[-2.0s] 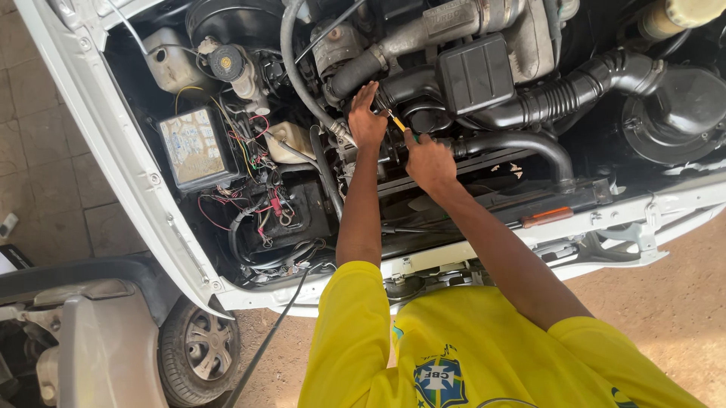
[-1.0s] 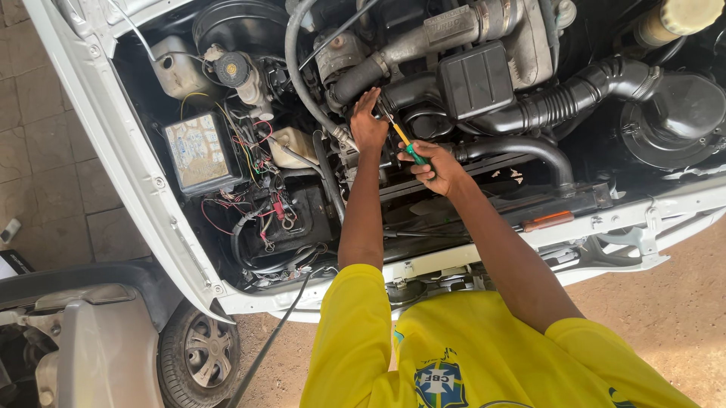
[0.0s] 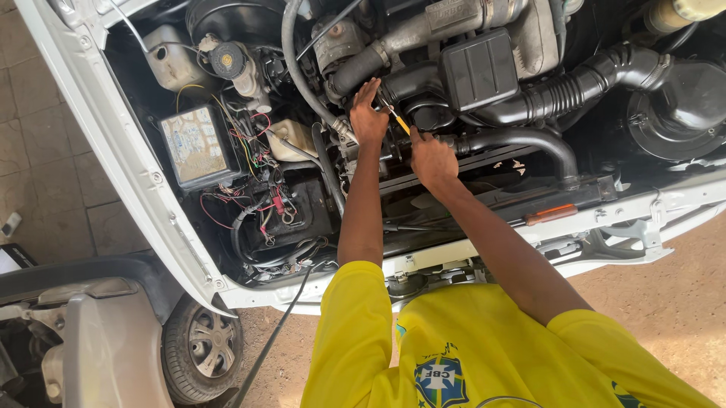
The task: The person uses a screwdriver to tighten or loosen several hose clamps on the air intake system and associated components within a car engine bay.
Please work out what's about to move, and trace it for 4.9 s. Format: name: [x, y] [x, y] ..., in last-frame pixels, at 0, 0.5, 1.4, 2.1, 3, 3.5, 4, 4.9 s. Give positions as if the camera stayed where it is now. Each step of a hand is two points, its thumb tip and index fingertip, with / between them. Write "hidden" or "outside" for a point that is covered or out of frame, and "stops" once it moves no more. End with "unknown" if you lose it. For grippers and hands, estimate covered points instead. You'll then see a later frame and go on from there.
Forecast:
green and yellow screwdriver: [406, 128] [402, 136] [406, 127] [564, 207] [598, 86] [592, 83] [581, 81] [567, 75]
left hand: [390, 109]/[377, 79] [390, 108]/[377, 79] [385, 106]/[374, 76] [493, 110]/[491, 103] [524, 134]/[530, 102] [528, 135]/[536, 102] [528, 135]/[535, 103] [536, 88]/[546, 75]
right hand: [408, 150]/[412, 137] [409, 144]/[401, 137] [413, 144]/[416, 134] [566, 227]/[570, 217] [615, 95]/[612, 81] [610, 91]/[605, 77] [598, 86]/[596, 78] [590, 77]/[587, 71]

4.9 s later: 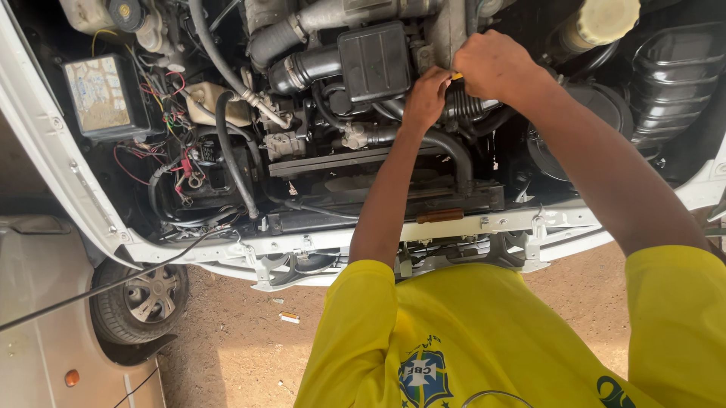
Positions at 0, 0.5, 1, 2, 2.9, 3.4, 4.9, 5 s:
green and yellow screwdriver: [457, 76] [449, 54] [447, 53] [441, 67] [443, 62] [449, 60] hidden hidden
left hand: [445, 84]/[456, 70] [441, 71]/[446, 73] [439, 74]/[443, 75] [437, 85]/[437, 77] stops
right hand: [479, 80]/[477, 73] [441, 47]/[453, 26] [439, 42]/[454, 21] [443, 40]/[445, 65] outside/[445, 19] [456, 7]/[442, 35] outside/[449, 36] [429, 2]/[437, 38]

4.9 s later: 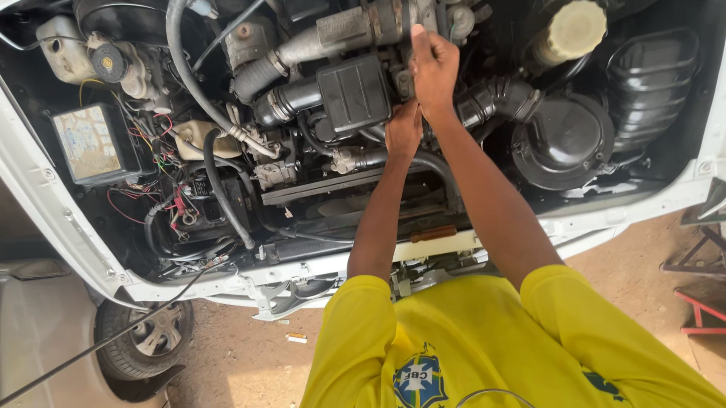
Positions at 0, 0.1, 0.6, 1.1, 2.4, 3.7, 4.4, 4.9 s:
left hand: [420, 110]/[417, 98] [420, 110]/[416, 99] [422, 109]/[417, 106] [419, 114]/[414, 112] [413, 118]/[408, 118] [411, 122]/[404, 118] [406, 121]/[398, 113] [421, 118]/[422, 109]
right hand: [418, 32]/[423, 66] [401, 36]/[411, 69] [408, 36]/[410, 70] [406, 48]/[406, 80] [370, 89]/[402, 102] [412, 45]/[406, 78] [377, 91]/[399, 108] [437, 181]/[445, 159]

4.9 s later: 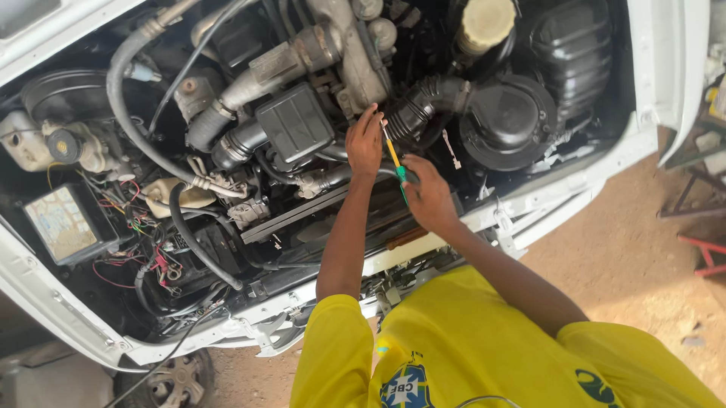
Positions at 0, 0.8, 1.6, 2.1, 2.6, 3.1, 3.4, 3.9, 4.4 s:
green and yellow screwdriver: [395, 158] [466, 152] [466, 154] [467, 154] [464, 159] [451, 157] [450, 160] [453, 172] [450, 164]
left hand: [382, 126]/[381, 116] [473, 118]/[470, 99] [477, 119]/[472, 100] [472, 115]/[470, 110] [473, 123]/[472, 120] [462, 127]/[463, 122] [461, 127]/[463, 125] [464, 127]/[474, 125] [463, 121]/[472, 119]
right hand: [405, 182]/[407, 160] [468, 162]/[451, 165] [469, 161]/[451, 162] [475, 158]/[461, 153] [468, 161]/[452, 164] [447, 163]/[434, 169] [443, 170]/[433, 178] [450, 184]/[452, 167] [456, 178]/[445, 168]

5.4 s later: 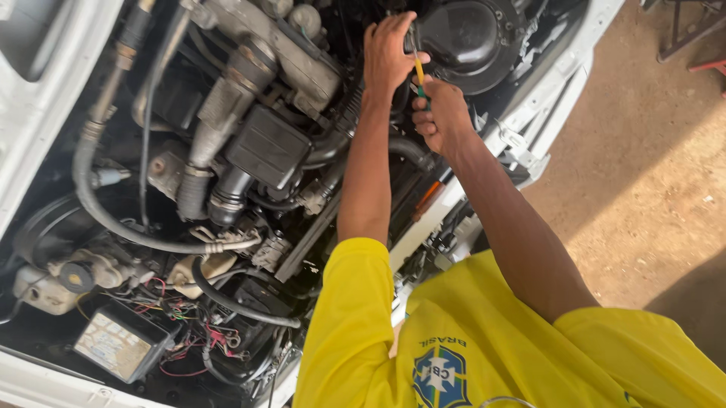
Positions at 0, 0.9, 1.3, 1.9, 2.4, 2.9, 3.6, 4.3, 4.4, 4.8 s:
left hand: [430, 54]/[414, 7] [427, 46]/[410, 9] [430, 44]/[413, 19] [431, 51]/[416, 5] [433, 49]/[417, 9] [433, 51]/[415, 10] [421, 38]/[414, 8] [431, 36]/[415, 6] stops
right hand: [426, 73]/[417, 76] [423, 75]/[413, 85] [417, 84]/[426, 74] [424, 89]/[426, 68] [445, 79]/[433, 70] [430, 99]/[429, 80] [426, 101]/[426, 80] [422, 104]/[421, 91] [420, 108]/[431, 83] [424, 103]/[426, 84]

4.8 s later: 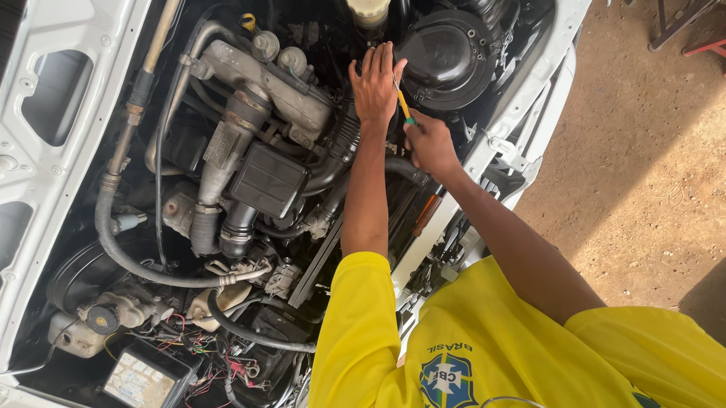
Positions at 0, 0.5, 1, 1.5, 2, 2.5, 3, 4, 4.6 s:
left hand: [404, 61]/[387, 43] [403, 61]/[383, 45] [403, 60]/[380, 40] [408, 66]/[381, 48] [405, 64]/[379, 47] [404, 65]/[380, 50] [403, 63]/[379, 49] stops
right hand: [408, 123]/[409, 105] [406, 125]/[406, 106] [416, 123]/[402, 117] [417, 128]/[419, 112] [408, 125]/[403, 108] [414, 122]/[402, 121] [416, 117]/[404, 113] [414, 120]/[395, 117] [416, 120]/[405, 119]

